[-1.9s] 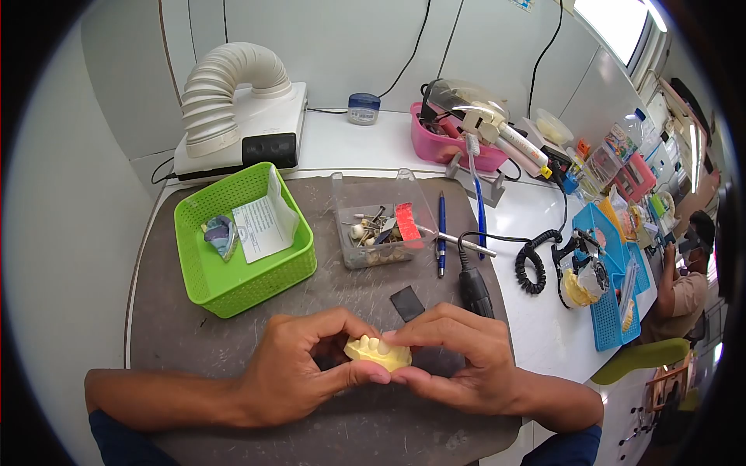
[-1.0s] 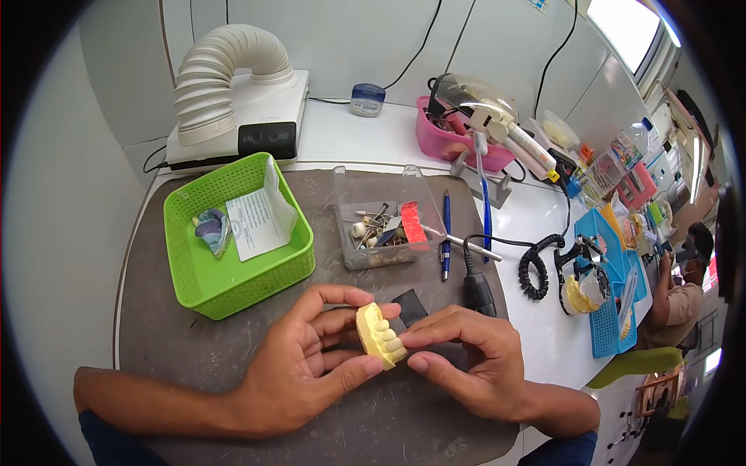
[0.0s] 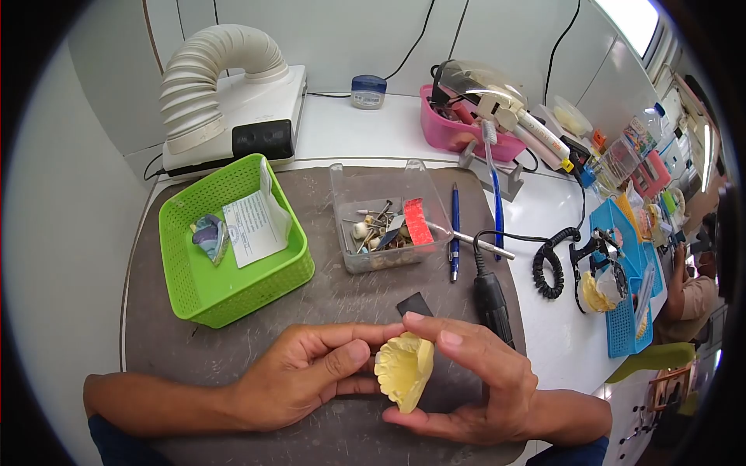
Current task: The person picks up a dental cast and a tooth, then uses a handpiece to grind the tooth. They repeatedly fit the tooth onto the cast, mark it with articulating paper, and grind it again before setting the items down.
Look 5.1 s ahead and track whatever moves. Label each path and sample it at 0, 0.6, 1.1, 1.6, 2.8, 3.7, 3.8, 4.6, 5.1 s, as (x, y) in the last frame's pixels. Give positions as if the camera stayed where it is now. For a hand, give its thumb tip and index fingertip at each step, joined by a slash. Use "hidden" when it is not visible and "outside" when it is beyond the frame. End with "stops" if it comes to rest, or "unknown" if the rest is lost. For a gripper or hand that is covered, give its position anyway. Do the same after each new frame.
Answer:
yellow dental cast: (404, 370) (403, 373) (404, 375) (386, 353) (357, 366) (361, 372) (361, 372) (361, 372) (358, 366)
dark square of articulating paper: (414, 305) (414, 305) (414, 305) (414, 305) (418, 317) (395, 333) (392, 330) (391, 329) (396, 355)
left hand: (359, 346)/(400, 329) (366, 356)/(401, 331) (366, 358)/(399, 331) (373, 369)/(389, 306) (355, 359)/(359, 339) (371, 350)/(362, 342) (370, 345)/(359, 343) (372, 351)/(364, 335) (360, 358)/(369, 340)
right hand: (391, 410)/(424, 330) (388, 413)/(417, 347) (389, 415)/(417, 348) (401, 388)/(408, 318) (430, 328)/(423, 312) (390, 350)/(395, 330) (390, 348)/(395, 328) (398, 334)/(396, 319) (423, 348)/(406, 345)

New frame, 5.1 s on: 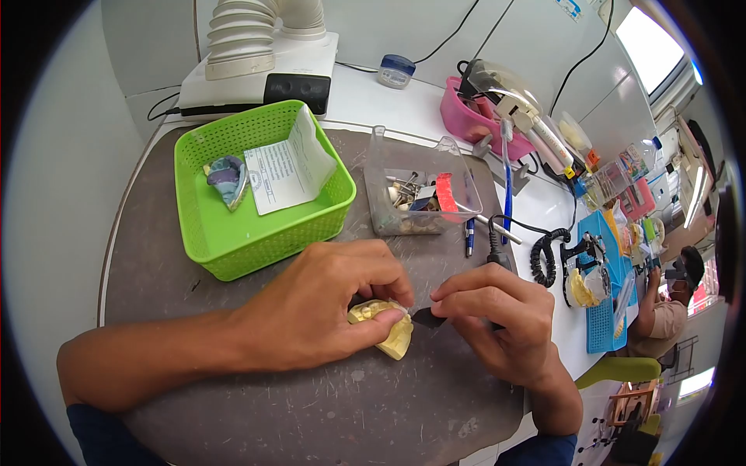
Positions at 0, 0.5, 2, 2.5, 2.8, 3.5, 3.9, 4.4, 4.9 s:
yellow dental cast: (387, 329) (389, 329) hidden (389, 331) (390, 330) (391, 331) (392, 331) (401, 345) (410, 343)
dark square of articulating paper: (427, 317) (423, 319) (414, 316) (416, 315) (415, 315) (419, 312) (425, 308) (460, 300) (439, 352)
right hand: (452, 312)/(442, 305) (447, 315)/(435, 310) (437, 315)/(425, 305) (438, 312)/(426, 302) (435, 316)/(422, 304) (425, 319)/(419, 301) (432, 313)/(423, 297) (469, 301)/(463, 286) (455, 347)/(450, 342)

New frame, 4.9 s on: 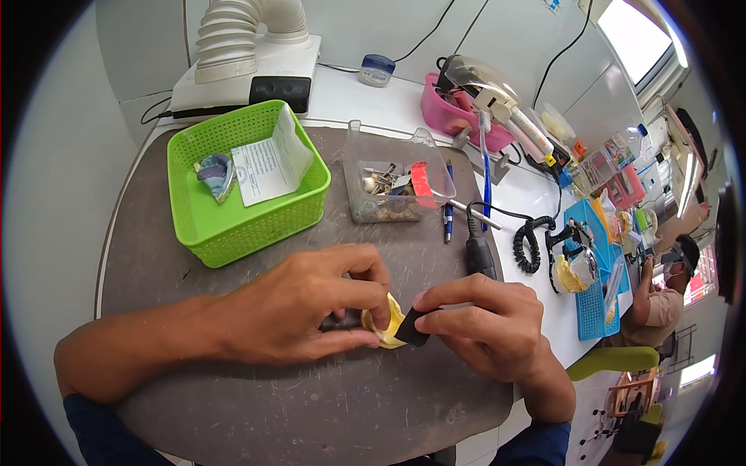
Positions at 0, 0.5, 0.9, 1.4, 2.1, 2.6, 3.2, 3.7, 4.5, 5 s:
dark square of articulating paper: (413, 327) (403, 351) (401, 352) (397, 345) (392, 342) (413, 317) (415, 314) (417, 317) (425, 254) (425, 254)
left hand: (370, 348)/(379, 329) (374, 345)/(378, 335) (375, 343)/(377, 335) (372, 342)/(375, 333) (369, 345)/(375, 331) (370, 345)/(390, 319) (372, 340)/(395, 312) (374, 339)/(400, 311) (378, 338)/(390, 291) (387, 346)/(402, 293)
right hand: (432, 326)/(424, 319) (419, 352)/(410, 351) (423, 350)/(410, 345) (415, 346)/(406, 340) (412, 341)/(400, 323) (417, 330)/(414, 286) (422, 312)/(415, 293) (424, 309)/(415, 299) (439, 283)/(437, 261) (405, 317)/(404, 301)

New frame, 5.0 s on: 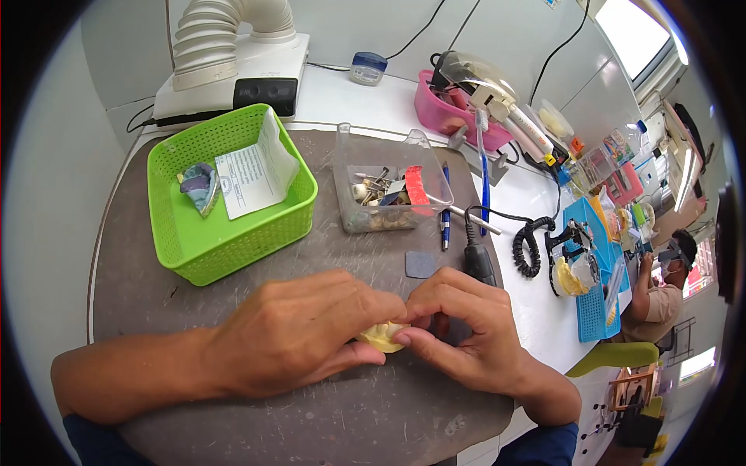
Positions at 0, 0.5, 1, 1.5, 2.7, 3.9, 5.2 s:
yellow dental cast: (384, 337) (392, 328) (393, 319) stops
green plastic basket: (231, 193) (231, 193) (231, 193) (231, 193) (231, 193) (362, 139) (348, 134)
left hand: (382, 364)/(397, 313) (375, 357)/(389, 328) (390, 366)/(391, 342) (391, 354)/(387, 333) (386, 334)/(385, 313) (394, 399)/(404, 387) (401, 411)/(408, 398)
right hand: (401, 335)/(400, 318) (401, 334)/(405, 328) (413, 344)/(410, 334) (411, 346)/(406, 336) (399, 154)/(410, 144) (416, 125)/(414, 100) (289, 29)/(295, 55)

